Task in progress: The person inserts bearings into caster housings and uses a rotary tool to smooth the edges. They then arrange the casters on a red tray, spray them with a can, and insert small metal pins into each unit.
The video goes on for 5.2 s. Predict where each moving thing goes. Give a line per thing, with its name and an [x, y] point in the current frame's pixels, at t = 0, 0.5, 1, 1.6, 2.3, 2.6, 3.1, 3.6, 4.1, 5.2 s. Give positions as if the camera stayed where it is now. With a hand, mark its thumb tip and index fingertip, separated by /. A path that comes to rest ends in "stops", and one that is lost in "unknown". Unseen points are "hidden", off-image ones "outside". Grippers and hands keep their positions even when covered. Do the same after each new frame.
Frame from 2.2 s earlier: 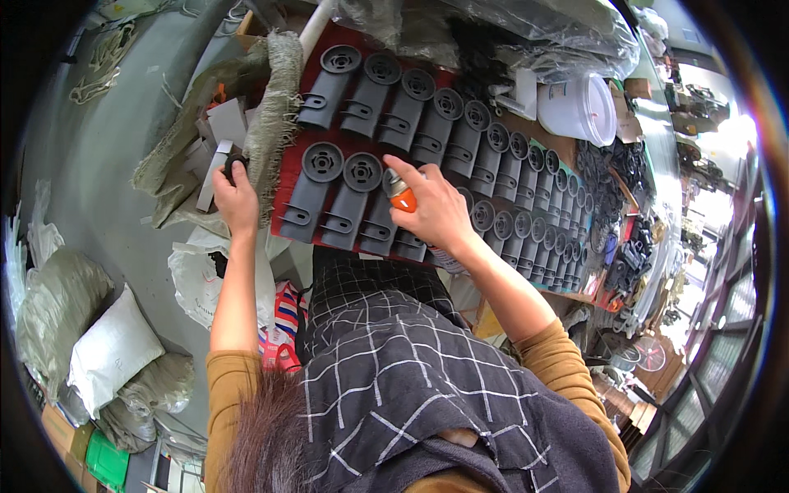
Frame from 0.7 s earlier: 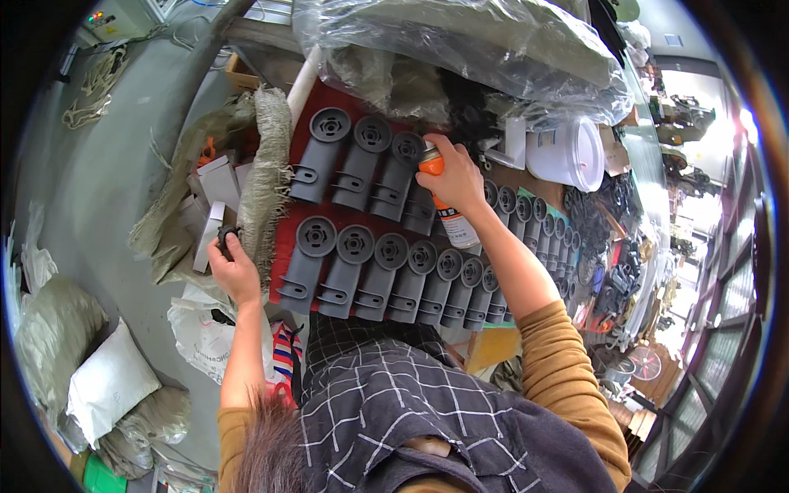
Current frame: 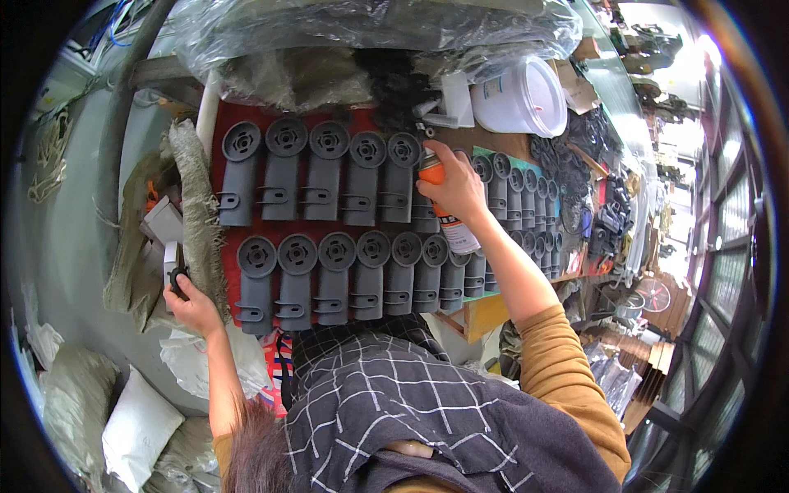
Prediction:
orange and white spray can: [446, 203] [483, 216] [495, 218] [519, 225] [544, 231] [551, 232] [553, 138] stops
small black plastic part: [179, 282] [168, 281] [154, 290] [147, 296] [140, 300] [136, 300] [241, 139] [369, 91] hidden hidden
translucent bearing sleeve: hidden hidden [432, 119] [432, 119] [432, 119] [432, 119] [432, 119] [428, 119] [427, 215] [252, 301]
left hand: [178, 274]/[174, 280] [168, 275]/[161, 283] [154, 279]/[148, 290] [146, 281]/[139, 293] [140, 286]/[133, 296] [139, 286]/[130, 297] [250, 141]/[231, 130] [379, 97]/[373, 83] [419, 206]/[409, 204] [187, 281]/[228, 268]
right hand: [424, 184]/[429, 145] [467, 195]/[475, 159] [490, 201]/[496, 168] [516, 205]/[526, 180] [541, 208]/[554, 190] [547, 208]/[560, 193] [563, 120]/[590, 126] [442, 134]/[446, 124] [415, 229]/[418, 205] [259, 319]/[253, 295]

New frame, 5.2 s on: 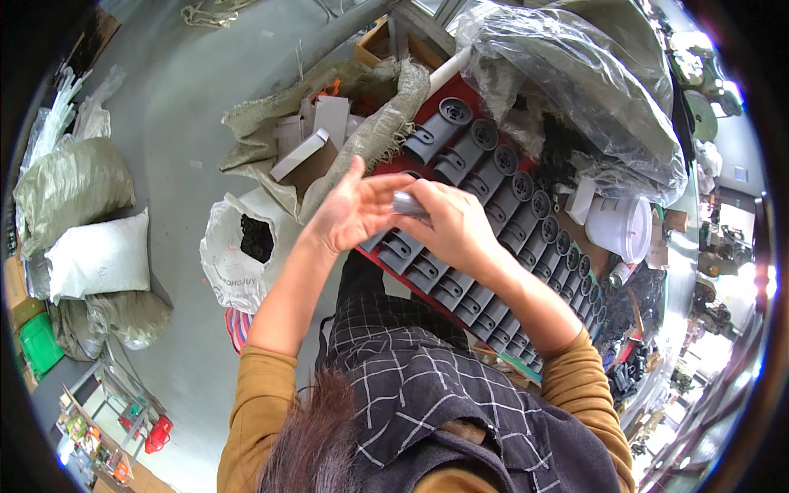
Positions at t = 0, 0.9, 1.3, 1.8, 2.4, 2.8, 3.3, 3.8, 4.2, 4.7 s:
stack of metal bearings: hidden [376, 238] [391, 240] [408, 245] [428, 261] hidden hidden hidden [498, 304] [504, 306]
small metal bearing: hidden [428, 208] [410, 188] stops
small metal bearing: hidden hidden [404, 230] [438, 211] stops
left hand: [352, 153]/[395, 173] [381, 216]/[386, 220] [396, 217]/[399, 224] [420, 224]/[419, 231] [445, 241]/[441, 249] [462, 255]/[456, 262] [479, 269]/[474, 276] [503, 280]/[490, 283] [520, 288]/[510, 297] [521, 295]/[513, 302]
right hand: [400, 222]/[411, 202] [409, 203]/[413, 200] [408, 235]/[413, 229] [429, 238]/[436, 234] [444, 263]/[449, 258] [469, 264]/[476, 260] [491, 279]/[498, 276] [501, 297]/[510, 294] [503, 310]/[511, 305] [517, 311]/[525, 309]

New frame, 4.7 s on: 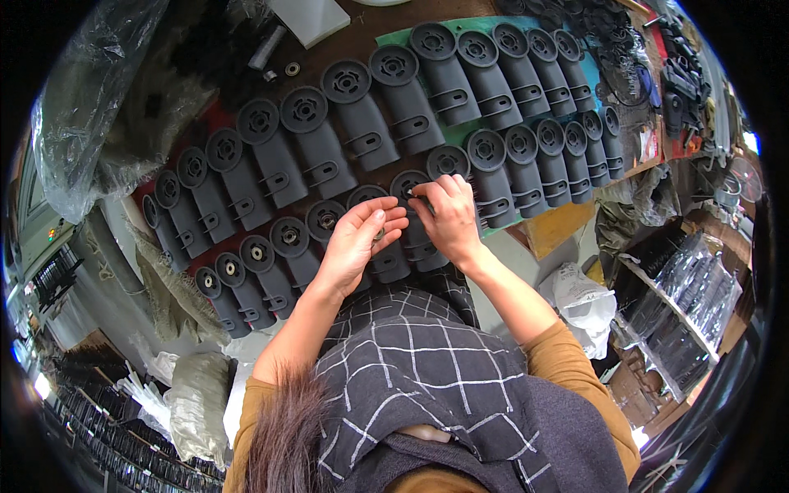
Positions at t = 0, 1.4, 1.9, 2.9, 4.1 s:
translucent bearing sleeve: [266, 48] [266, 48] [266, 48] [234, 172] [147, 329]
stack of metal bearings: [377, 233] [453, 174] hidden hidden hidden
left hand: [380, 202]/[396, 201] [448, 168]/[454, 164] [455, 158]/[447, 142] [212, 178]/[207, 176] [194, 339]/[194, 322]
right hand: [414, 202]/[418, 193] [481, 162]/[486, 156] [513, 154]/[520, 149] [245, 189]/[221, 170] [165, 346]/[143, 340]

